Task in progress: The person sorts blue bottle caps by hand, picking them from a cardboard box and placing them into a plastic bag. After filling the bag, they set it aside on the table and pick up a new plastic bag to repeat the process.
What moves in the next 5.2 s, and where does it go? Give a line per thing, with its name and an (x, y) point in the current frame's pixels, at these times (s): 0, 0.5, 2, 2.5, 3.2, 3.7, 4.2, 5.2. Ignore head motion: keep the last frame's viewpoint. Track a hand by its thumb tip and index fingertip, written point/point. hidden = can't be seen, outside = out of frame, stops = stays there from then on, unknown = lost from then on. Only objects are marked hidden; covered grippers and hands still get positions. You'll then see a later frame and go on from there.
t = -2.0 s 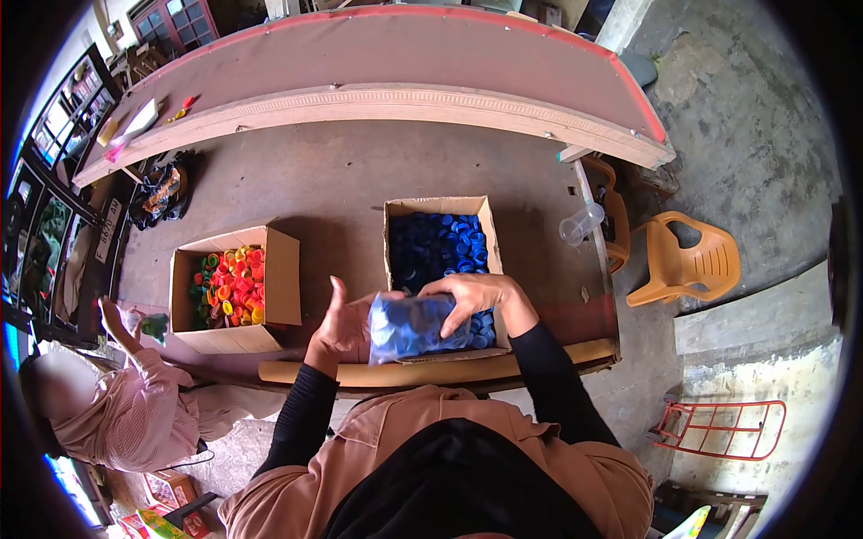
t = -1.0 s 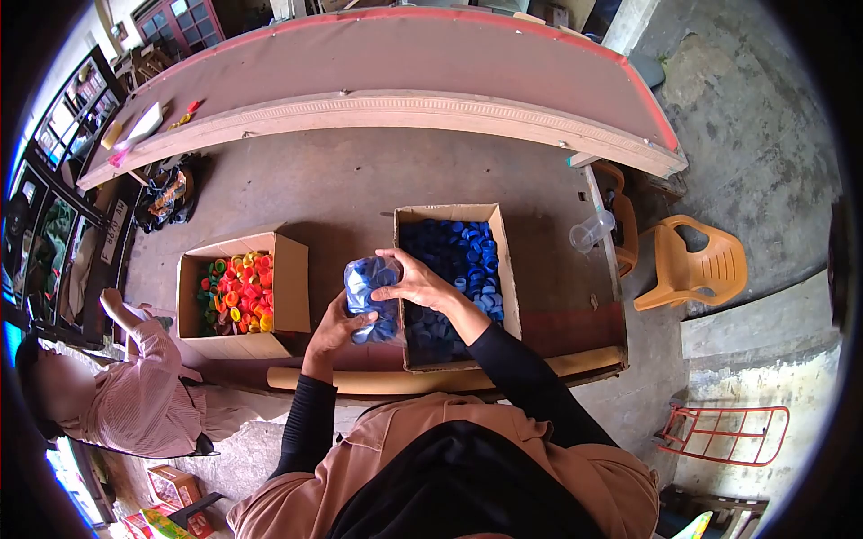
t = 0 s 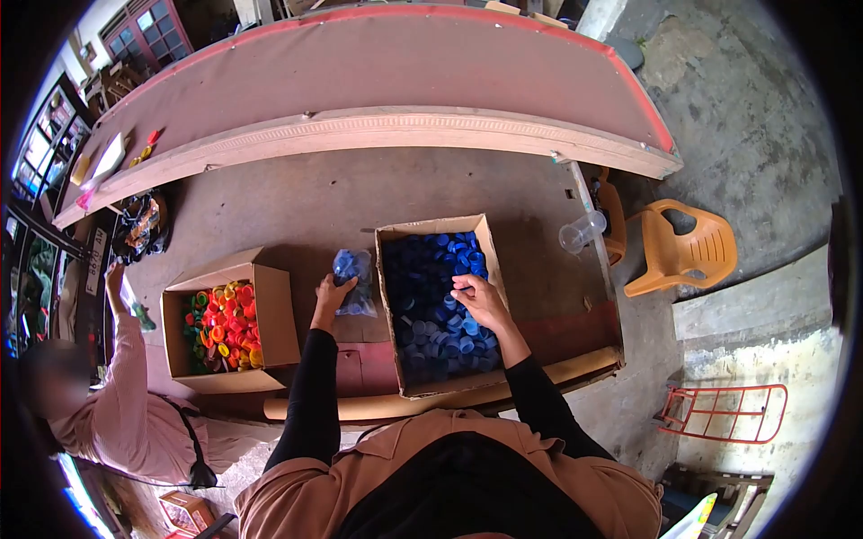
stack of clear plastic bags: hidden hidden (112, 136) (171, 54) (475, 289) (545, 22) (418, 79) (411, 76)
single clear plastic bag: hidden hidden hidden hidden hidden hidden (525, 71) (443, 355)
left hand: (357, 279)/(334, 272) (224, 217)/(212, 212) (91, 133)/(94, 132) (116, 101)/(117, 83) (433, 294)/(419, 253) outside (383, 58)/(383, 39) (470, 376)/(455, 365)
right hand: (452, 293)/(455, 278) (454, 307)/(454, 293) (474, 312)/(474, 300) (461, 295)/(460, 278) (505, 318)/(499, 305) (597, 56)/(581, 54) (561, 63)/(549, 60) (459, 365)/(466, 335)

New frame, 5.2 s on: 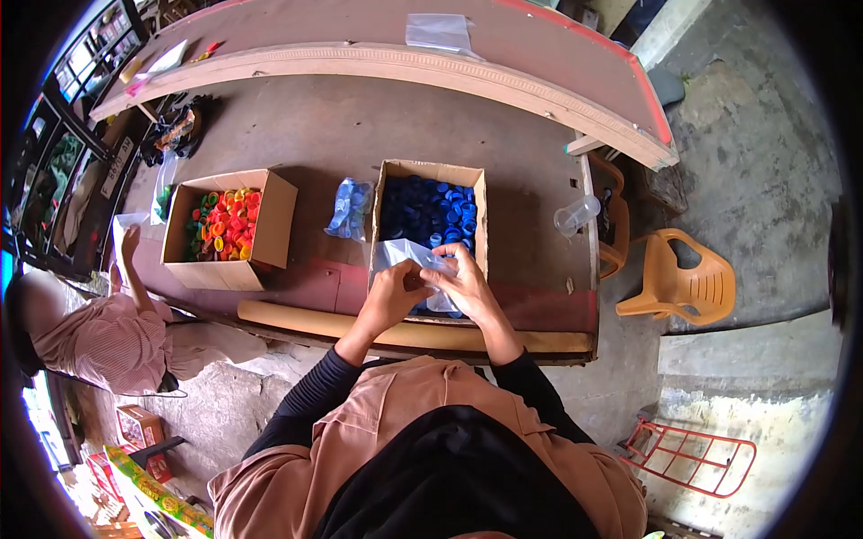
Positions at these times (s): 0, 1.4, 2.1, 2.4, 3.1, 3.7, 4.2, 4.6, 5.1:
single clear plastic bag: (411, 263) (422, 274) (421, 271) (422, 275) (419, 258) (431, 256) (411, 250) (402, 237) (405, 248)
left hand: (432, 290)/(420, 277) (395, 258)/(406, 258) (393, 268)/(395, 260) (397, 270)/(404, 251) (400, 259)/(399, 231) (427, 275)/(428, 243) (396, 259)/(398, 228) (384, 254)/(393, 227) (394, 258)/(394, 229)
right hand: (422, 272)/(437, 251) (440, 259)/(434, 262) (424, 275)/(433, 264) (426, 253)/(430, 242) (443, 207)/(446, 197) (441, 267)/(436, 259) (440, 222)/(436, 221) (455, 204)/(459, 199) (446, 205)/(439, 207)

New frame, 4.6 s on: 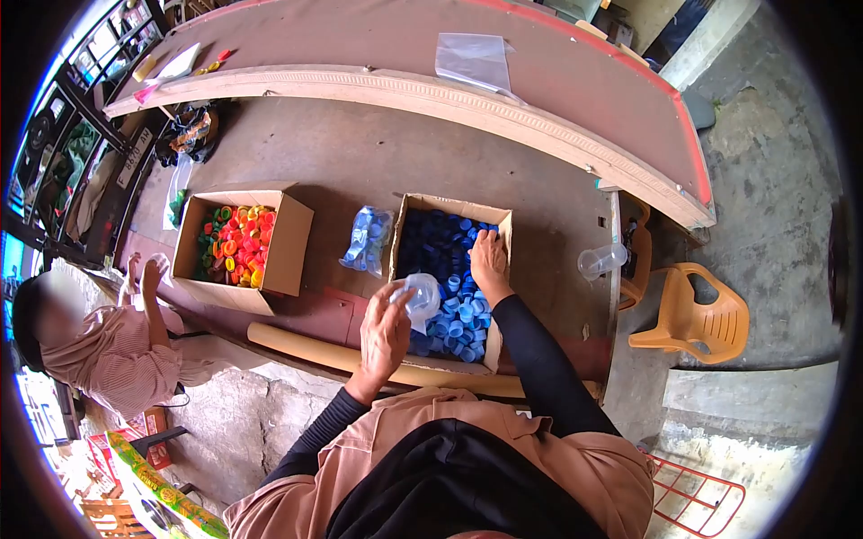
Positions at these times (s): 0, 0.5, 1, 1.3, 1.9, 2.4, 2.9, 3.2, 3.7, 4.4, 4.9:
single clear plastic bag: (419, 299) (421, 305) (437, 322) (435, 320) (421, 305) (420, 303) (420, 306) (424, 308) (434, 309) (419, 307) (422, 311)
left hand: (399, 315)/(410, 289) (409, 313)/(412, 284) (432, 333)/(439, 303) (426, 329)/(431, 298) (409, 317)/(411, 284) (409, 314)/(410, 281) (410, 316)/(410, 282) (415, 320)/(415, 287) (429, 327)/(431, 297) (409, 324)/(407, 288) (413, 328)/(413, 293)
right hand: (478, 243)/(483, 238) (469, 251)/(461, 252) (439, 310)/(437, 306) (438, 313)/(436, 305) (469, 245)/(469, 237) (471, 243)/(476, 241) (467, 249)/(472, 243) (473, 253)/(462, 251) (432, 323)/(430, 299) (420, 228)/(428, 217) (427, 234)/(428, 224)

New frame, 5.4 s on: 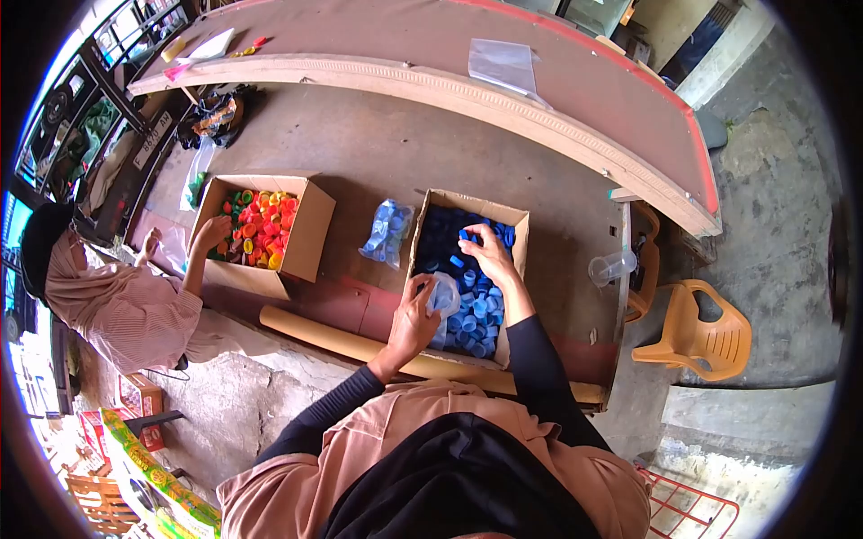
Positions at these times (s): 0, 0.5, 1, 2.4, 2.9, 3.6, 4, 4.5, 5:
single clear plastic bag: (441, 299) (460, 299) (456, 301) (452, 296) (458, 307) (454, 294) (448, 290) (446, 291) (456, 304)
handful of blue bottle caps: hidden hidden hidden hidden hidden hidden (470, 225) (462, 219) (467, 294)
left hand: (434, 314)/(434, 280) (458, 322)/(464, 289) (448, 317)/(451, 282) (443, 310)/(445, 272) (450, 321)/(458, 288) (445, 311)/(445, 269) (438, 306)/(438, 266) (437, 309)/(436, 268) (454, 316)/(452, 276)
right hand: (460, 241)/(464, 230) (461, 307)/(464, 290) (456, 301)/(462, 287) (477, 256)/(473, 258) (452, 319)/(455, 290) (474, 222)/(478, 215) (467, 225)/(473, 219) (451, 215)/(464, 213) (464, 306)/(466, 282)

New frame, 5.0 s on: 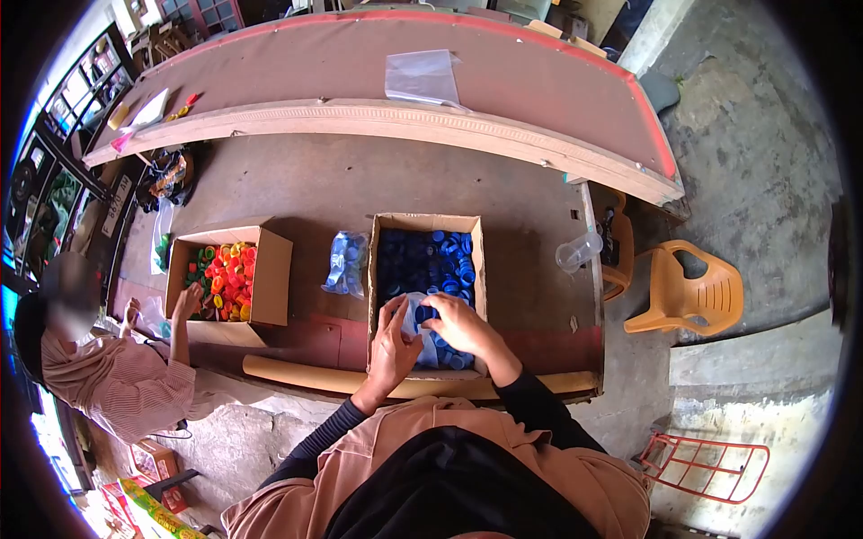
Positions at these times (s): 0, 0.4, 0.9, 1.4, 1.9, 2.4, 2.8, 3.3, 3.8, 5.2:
handful of blue bottle caps: hidden hidden hidden (418, 236) (413, 311) (424, 331) hidden hidden hidden hidden
left hand: (417, 338)/(407, 299) (414, 350)/(405, 310) (403, 350)/(393, 308) (407, 344)/(396, 304) (418, 341)/(413, 306) (425, 347)/(420, 315) (429, 351)/(422, 313) (417, 344)/(409, 303) (414, 342)/(404, 303) (410, 343)/(406, 315)
right hand: (426, 326)/(423, 302) (433, 299)/(430, 290) (431, 258)/(427, 242) (418, 239)/(422, 229) (420, 317)/(422, 313) (431, 340)/(432, 327) (433, 340)/(437, 329) (435, 265)/(438, 256) (428, 273)/(435, 258) (431, 253)/(425, 243)

